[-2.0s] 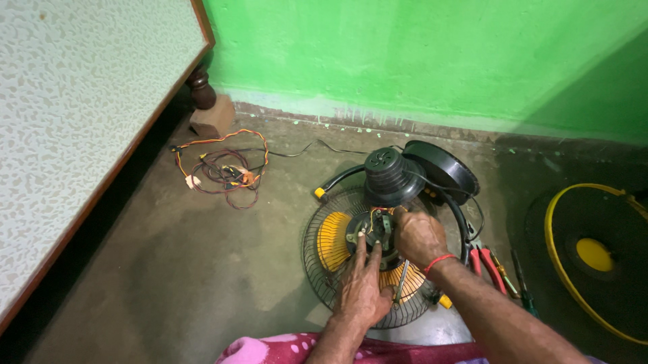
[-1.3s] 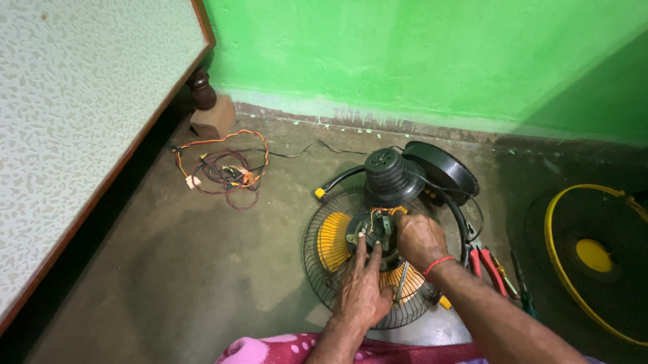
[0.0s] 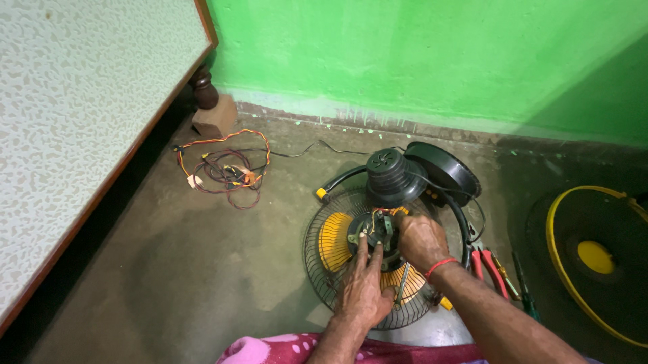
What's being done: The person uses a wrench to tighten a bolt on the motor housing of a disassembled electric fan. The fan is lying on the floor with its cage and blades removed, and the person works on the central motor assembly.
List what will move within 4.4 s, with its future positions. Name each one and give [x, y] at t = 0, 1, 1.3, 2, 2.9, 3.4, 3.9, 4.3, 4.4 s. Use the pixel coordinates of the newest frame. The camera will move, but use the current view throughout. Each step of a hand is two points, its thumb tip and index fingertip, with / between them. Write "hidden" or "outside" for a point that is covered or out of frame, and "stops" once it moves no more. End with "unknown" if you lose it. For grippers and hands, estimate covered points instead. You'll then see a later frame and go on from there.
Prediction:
silver ring wrench: [403, 282] [407, 267] [410, 266] [406, 264] [420, 264] [426, 254] [435, 244] [406, 259] [400, 262]
left hand: [393, 293]/[376, 243] [395, 291]/[377, 242] [395, 292]/[377, 243] [394, 292]/[377, 242] [367, 266]/[342, 231] [362, 273]/[335, 242] [366, 276]/[340, 249] [371, 280]/[353, 269] [370, 281]/[355, 273]
right hand: [407, 232]/[404, 228] [401, 265]/[417, 264] [402, 265]/[415, 263] [400, 269]/[424, 251] [416, 265]/[421, 262] [416, 250]/[423, 249] [436, 243]/[425, 242] [407, 267]/[397, 263] [398, 271]/[391, 266]

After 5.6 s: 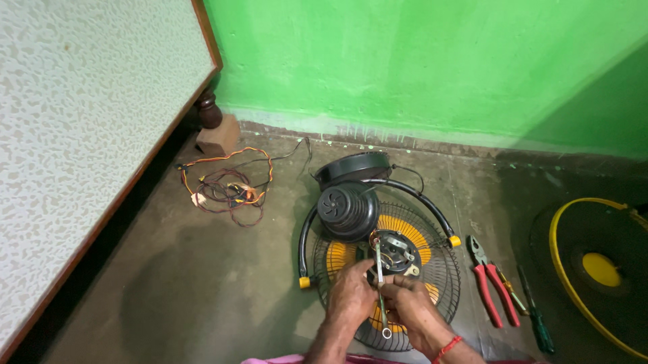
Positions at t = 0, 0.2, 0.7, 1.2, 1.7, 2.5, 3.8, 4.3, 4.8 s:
silver ring wrench: [382, 287] [381, 286] [371, 285] [365, 283] [358, 282] [360, 283] [362, 283] [363, 282] [373, 288]
left hand: [373, 286]/[370, 258] [373, 291]/[367, 250] [364, 266]/[365, 247] [368, 268]/[369, 271] [366, 264]/[369, 271] [369, 263]/[373, 272] [369, 261]/[373, 263] [369, 268]/[372, 271] [373, 274]/[372, 264]
right hand: [382, 288]/[377, 290] [383, 287]/[378, 288] [375, 288]/[371, 289] [373, 287]/[357, 287] [395, 269]/[392, 257] [384, 276]/[383, 246] [393, 270]/[392, 235] [400, 270]/[394, 235] [400, 267]/[395, 234]

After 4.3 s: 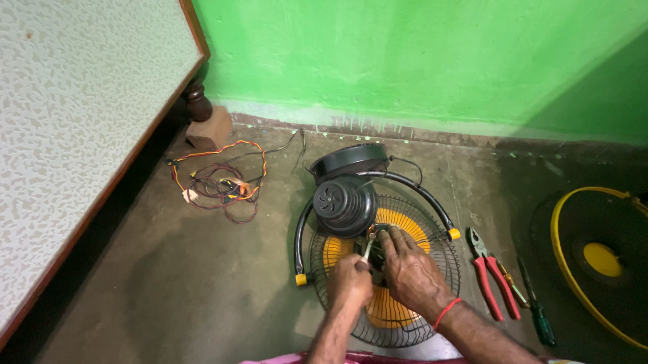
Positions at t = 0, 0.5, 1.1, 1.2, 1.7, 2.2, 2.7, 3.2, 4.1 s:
silver ring wrench: [357, 277] [367, 283] [349, 274] [344, 271] [334, 262] [339, 268] [376, 286] [344, 271] [372, 284]
left hand: [363, 263]/[367, 266] [367, 268]/[366, 259] [355, 259]/[360, 264] [353, 255]/[358, 259] [347, 251]/[351, 245] [351, 254]/[357, 262] [371, 266]/[379, 266] [353, 256]/[358, 263] [368, 262]/[375, 262]

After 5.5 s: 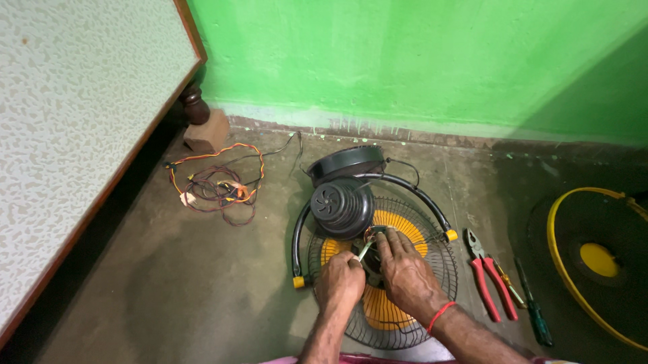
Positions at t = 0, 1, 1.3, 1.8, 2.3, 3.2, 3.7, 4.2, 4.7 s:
silver ring wrench: [348, 277] [346, 273] [364, 285] [382, 285] [380, 285] [379, 288] [362, 286] [355, 284] [390, 283]
left hand: [354, 257]/[354, 254] [354, 257]/[359, 262] [363, 263]/[364, 257] [374, 261]/[383, 269] [375, 264]/[377, 269] [358, 259]/[365, 253] [357, 254]/[362, 242] [359, 253]/[362, 239] [362, 257]/[363, 237]
right hand: [393, 268]/[385, 232] [390, 264]/[384, 231] [389, 263]/[384, 230] [394, 274]/[396, 262] [380, 292]/[379, 299] [378, 292]/[376, 297] [364, 293]/[359, 295] [355, 291]/[343, 286] [394, 289]/[389, 291]

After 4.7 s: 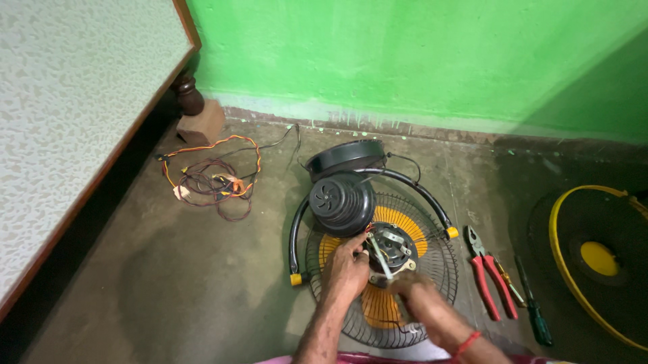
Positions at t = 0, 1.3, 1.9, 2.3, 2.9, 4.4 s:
silver ring wrench: [391, 279] [396, 278] [370, 285] [359, 284] [396, 278] [400, 276]
right hand: [395, 286]/[390, 287] [391, 275]/[388, 283] [370, 281]/[366, 284] [363, 281]/[357, 281] [394, 276]/[391, 279] [398, 274]/[395, 278]

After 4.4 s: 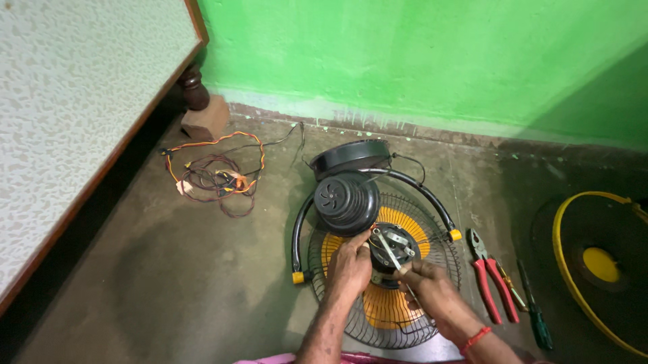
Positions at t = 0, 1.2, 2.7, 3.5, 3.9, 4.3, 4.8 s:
silver ring wrench: [402, 275] [402, 273] [402, 271] [370, 281] [407, 269] [390, 278] [372, 282]
right hand: [400, 273]/[397, 278] [400, 272]/[397, 276] [402, 272]/[397, 274] [372, 278]/[362, 279] [404, 268]/[401, 277] [388, 275]/[382, 282] [372, 280]/[364, 285]

